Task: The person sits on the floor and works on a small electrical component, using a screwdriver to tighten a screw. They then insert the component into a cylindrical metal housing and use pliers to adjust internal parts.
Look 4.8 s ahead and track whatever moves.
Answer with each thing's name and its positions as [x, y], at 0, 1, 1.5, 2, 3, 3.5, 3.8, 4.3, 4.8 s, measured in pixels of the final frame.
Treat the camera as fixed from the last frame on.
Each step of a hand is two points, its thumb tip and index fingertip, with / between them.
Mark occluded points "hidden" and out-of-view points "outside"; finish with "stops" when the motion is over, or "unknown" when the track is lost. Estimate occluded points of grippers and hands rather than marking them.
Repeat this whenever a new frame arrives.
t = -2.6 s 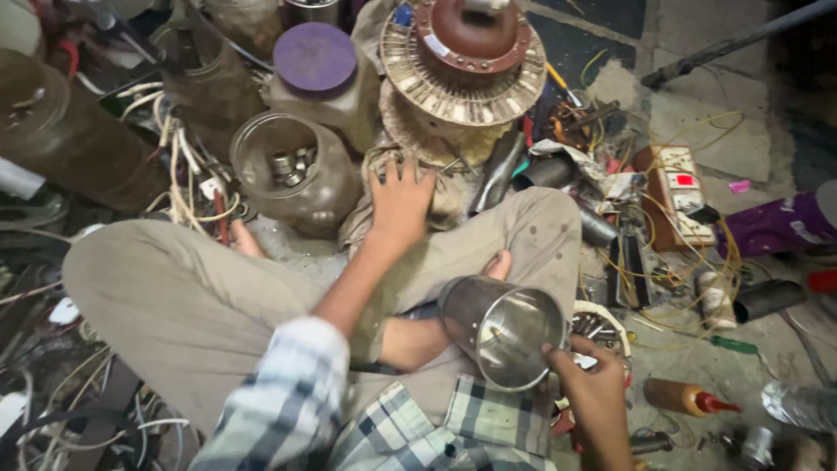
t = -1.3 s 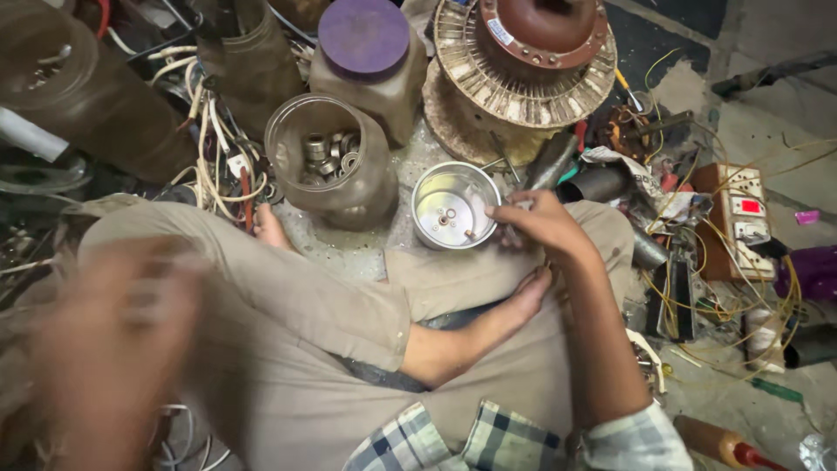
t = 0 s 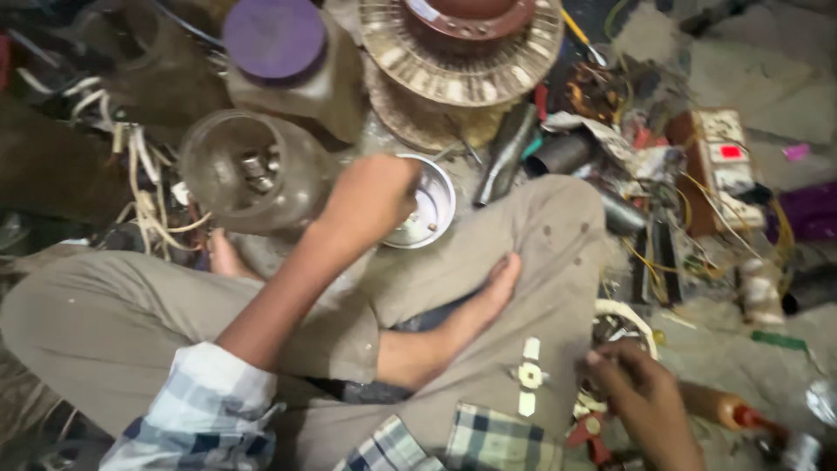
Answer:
cross-shaped metal blade: [530, 375] [530, 375] [530, 375] [530, 375] [530, 375] [521, 358] [546, 340] [562, 354] [569, 380]
plastic coupler with metal shaft: [599, 364] [593, 331] [599, 344] [603, 334] [590, 352] [608, 378] [594, 399] [597, 407] [588, 399]
left hand: [404, 199]/[411, 186] [421, 203]/[420, 190] [416, 211]/[410, 204] [485, 239]/[489, 223] [526, 307]/[528, 295] [529, 380]/[520, 353] [536, 360]/[549, 324] [541, 366]/[544, 306] [563, 400]/[553, 324]
right hand: [592, 361]/[591, 360] [586, 323]/[579, 327] [589, 335]/[581, 335] [605, 325]/[606, 314] [560, 347]/[575, 331] [588, 399]/[605, 365] [570, 425]/[592, 374] [559, 427]/[632, 386] [556, 428]/[625, 385]

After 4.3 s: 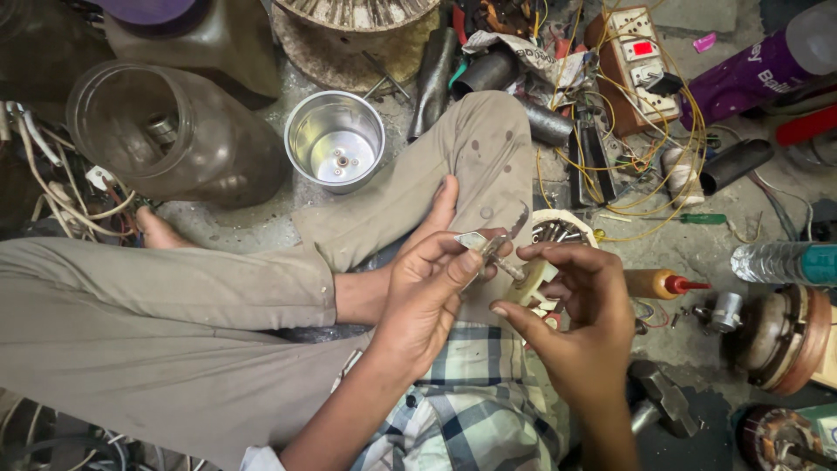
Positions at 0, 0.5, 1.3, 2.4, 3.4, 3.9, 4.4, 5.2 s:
steel mixer jar: [335, 139] [335, 139] [335, 139] [335, 139] [335, 139] [335, 139] [335, 139] [441, 224]
cross-shaped metal blade: [492, 245] [499, 264] [423, 278] [389, 250] [456, 287] [463, 324] stops
plastic coupler with metal shaft: [527, 281] [516, 273] [434, 286] [400, 267] [396, 265] [388, 253] [316, 236] [275, 258]
small brass nut: [505, 244] [505, 244] [505, 244] [488, 250] hidden hidden hidden hidden
left hand: [474, 258]/[470, 205] [493, 278]/[477, 215] [427, 352]/[397, 267] [410, 286]/[394, 250] [408, 288]/[389, 242] [396, 276]/[378, 225] [307, 251]/[304, 217] [301, 293]/[232, 224]
right hand: [498, 309]/[553, 254] [493, 306]/[545, 253] [427, 312]/[447, 258] [496, 249]/[500, 238] [489, 280]/[488, 284] [512, 283]/[505, 272] [457, 258]/[477, 245] [453, 246]/[430, 220]

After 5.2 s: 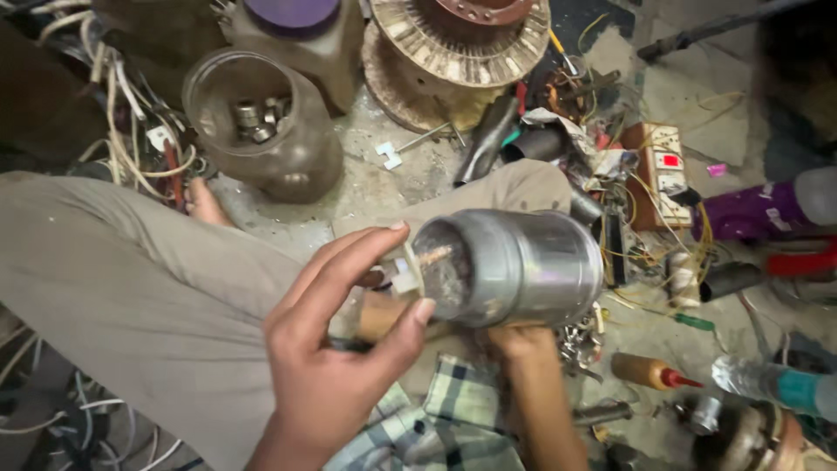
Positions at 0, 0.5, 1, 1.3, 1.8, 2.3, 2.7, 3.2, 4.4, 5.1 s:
steel mixer jar: [507, 268] [546, 281] [555, 291] [556, 293] [549, 300] [465, 305] [457, 289] [451, 285] [456, 281] [585, 282]
plastic coupler with metal shaft: [412, 268] [536, 309] [501, 308] [510, 309] [515, 310] hidden hidden hidden hidden [416, 278]
left hand: [420, 304]/[389, 231] [529, 352]/[532, 268] [501, 353]/[494, 276] [510, 356]/[501, 277] [511, 353]/[505, 287] [387, 266]/[422, 259] [373, 266]/[420, 260] [369, 263]/[409, 260] [379, 264]/[412, 265] [403, 283]/[403, 269]
right hand: [503, 290]/[483, 261] [507, 294]/[484, 265] [514, 288]/[489, 260] [520, 283]/[493, 257] [520, 288]/[489, 265] [512, 293]/[515, 284] [497, 282]/[494, 272] [488, 276]/[488, 265] [501, 277]/[494, 256] [625, 298]/[598, 294]

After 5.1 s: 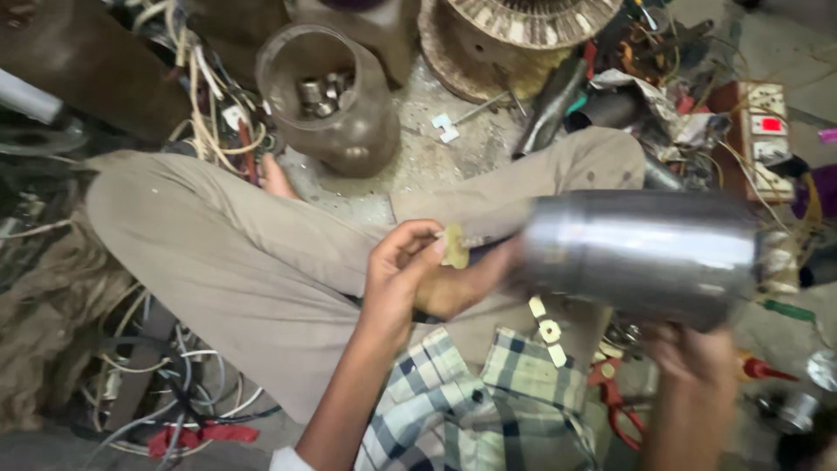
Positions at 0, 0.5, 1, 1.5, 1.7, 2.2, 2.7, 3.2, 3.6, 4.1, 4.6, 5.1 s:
steel mixer jar: [638, 256] [698, 276] [632, 263] [435, 144] [432, 135] [440, 136] stops
plastic coupler with metal shaft: [456, 245] [457, 249] [448, 250] [403, 228] [413, 223] [511, 248] [516, 236] [512, 231] [495, 226] [482, 227] stops
yellow screwdriver: [687, 293] [687, 293] [687, 293] [687, 293] [687, 293] [687, 293] [663, 300] [700, 311] outside [520, 263] [525, 264] [512, 261]
left hand: [443, 249]/[443, 235] [444, 254]/[441, 239] [438, 257]/[436, 241] [390, 228]/[389, 218] [401, 226]/[398, 217] [498, 233]/[517, 224] [503, 219]/[524, 216] [498, 218]/[517, 208] [478, 213]/[500, 212] [465, 200]/[484, 208] [468, 202]/[484, 213] [467, 208]/[482, 214]
right hand: [684, 277]/[654, 272] [736, 292]/[707, 289] [707, 272]/[671, 266] [471, 152]/[465, 150] [485, 148]/[485, 154] [764, 353]/[750, 351] [666, 290]/[687, 296] [722, 301]/[765, 314] [803, 268]/[822, 242] [521, 286]/[521, 252] [525, 286]/[517, 248] [516, 281]/[509, 246]

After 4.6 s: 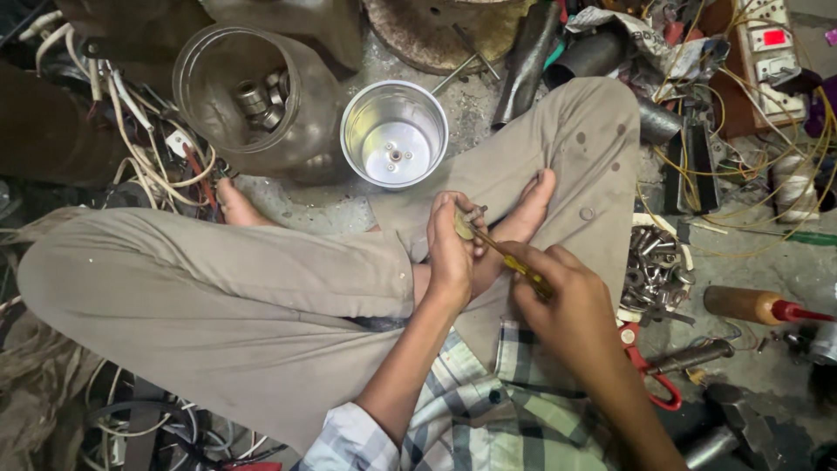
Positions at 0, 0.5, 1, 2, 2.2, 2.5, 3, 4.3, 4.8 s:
plastic coupler with metal shaft: [466, 224] [464, 226] [461, 222] [463, 224] [462, 224] [462, 225] [459, 222] [451, 223] [442, 222]
yellow screwdriver: [515, 263] [501, 262] [478, 248] [476, 247] [474, 246] [477, 242] [495, 264] [492, 262] [468, 248]
left hand: [443, 197]/[463, 205] [444, 202]/[462, 206] [437, 202]/[456, 208] [441, 205]/[456, 208] [442, 205]/[457, 209] [439, 206]/[455, 211] [434, 206]/[452, 209] [425, 207]/[447, 207] [423, 210]/[436, 204]
right hand: [519, 284]/[505, 244] [510, 280]/[495, 243] [487, 295]/[481, 255] [487, 290]/[478, 249] [482, 295]/[479, 251] [485, 284]/[482, 245] [504, 281]/[488, 249] [504, 277]/[485, 242] [481, 288]/[467, 250]

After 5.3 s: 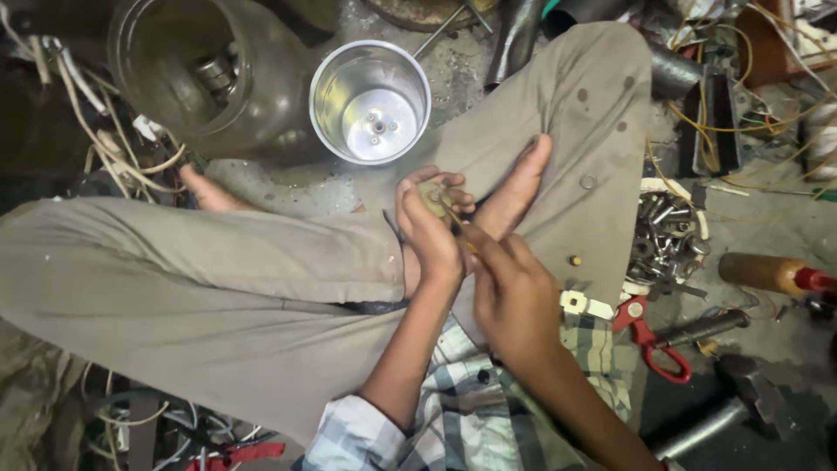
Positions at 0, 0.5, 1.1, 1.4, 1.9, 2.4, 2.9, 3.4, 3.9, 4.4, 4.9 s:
plastic coupler with metal shaft: [435, 199] [439, 199] [438, 190] [434, 189] [445, 193] [447, 198] [446, 201] [446, 203] [442, 195] [445, 193] [457, 205]
yellow screwdriver: [459, 225] [473, 240] [452, 218] [460, 241] [499, 245] [506, 249] [498, 251] [503, 248] [460, 248] [465, 254] [494, 255]
left hand: [407, 183]/[434, 170] [412, 185]/[439, 175] [414, 181]/[433, 168] [413, 181]/[432, 170] [424, 180]/[442, 160] [425, 173]/[434, 145] [433, 173]/[428, 151] [433, 176]/[430, 155] [420, 176]/[416, 162] [424, 175]/[411, 160] [439, 181]/[429, 151]
right hand: [483, 260]/[469, 225] [490, 259]/[468, 220] [474, 264]/[460, 222] [475, 262]/[463, 221] [488, 252]/[485, 219] [495, 252]/[490, 221] [492, 258]/[485, 228] [496, 256]/[486, 225] [465, 262]/[460, 231] [460, 261]/[464, 234] [491, 279]/[487, 236]

